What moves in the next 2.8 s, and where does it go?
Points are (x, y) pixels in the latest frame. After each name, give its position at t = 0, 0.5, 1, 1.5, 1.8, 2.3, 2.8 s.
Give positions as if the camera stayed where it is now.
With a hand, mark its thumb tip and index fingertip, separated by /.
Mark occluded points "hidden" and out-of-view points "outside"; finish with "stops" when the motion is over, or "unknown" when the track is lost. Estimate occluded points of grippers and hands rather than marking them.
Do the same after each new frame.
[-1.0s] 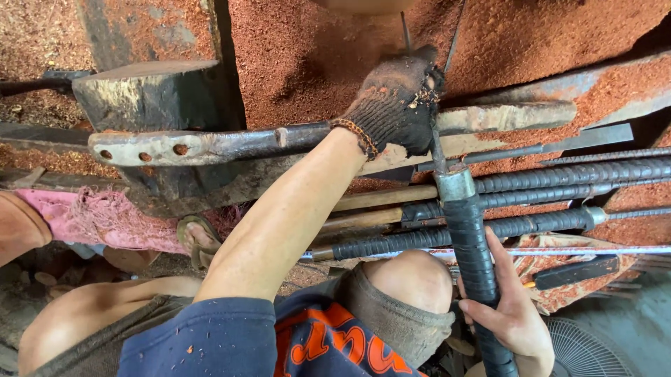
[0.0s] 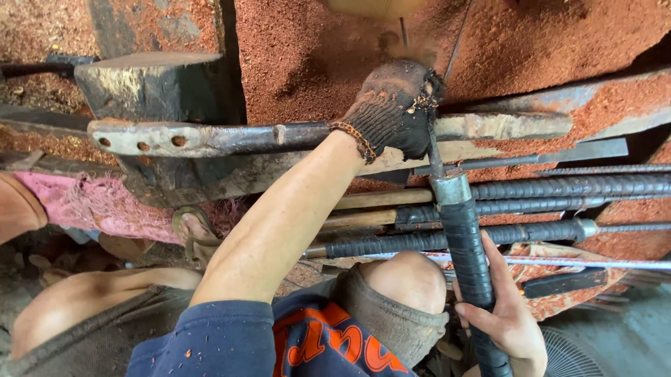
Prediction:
long wood-turning chisel with black wrapped handle: (455, 202) (464, 197) (421, 207) (403, 209) (412, 206) (423, 204) (407, 208)
left hand: (418, 113)/(416, 95) (411, 138)/(411, 116) (393, 136)/(393, 118) (399, 124)/(403, 101) (391, 124)/(391, 113) (393, 128)/(392, 114) (383, 138)/(394, 111)
right hand: (458, 312)/(481, 237) (479, 306)/(490, 222) (402, 310)/(440, 241) (381, 310)/(418, 248) (402, 307)/(431, 240) (423, 305)/(444, 235) (390, 307)/(422, 241)

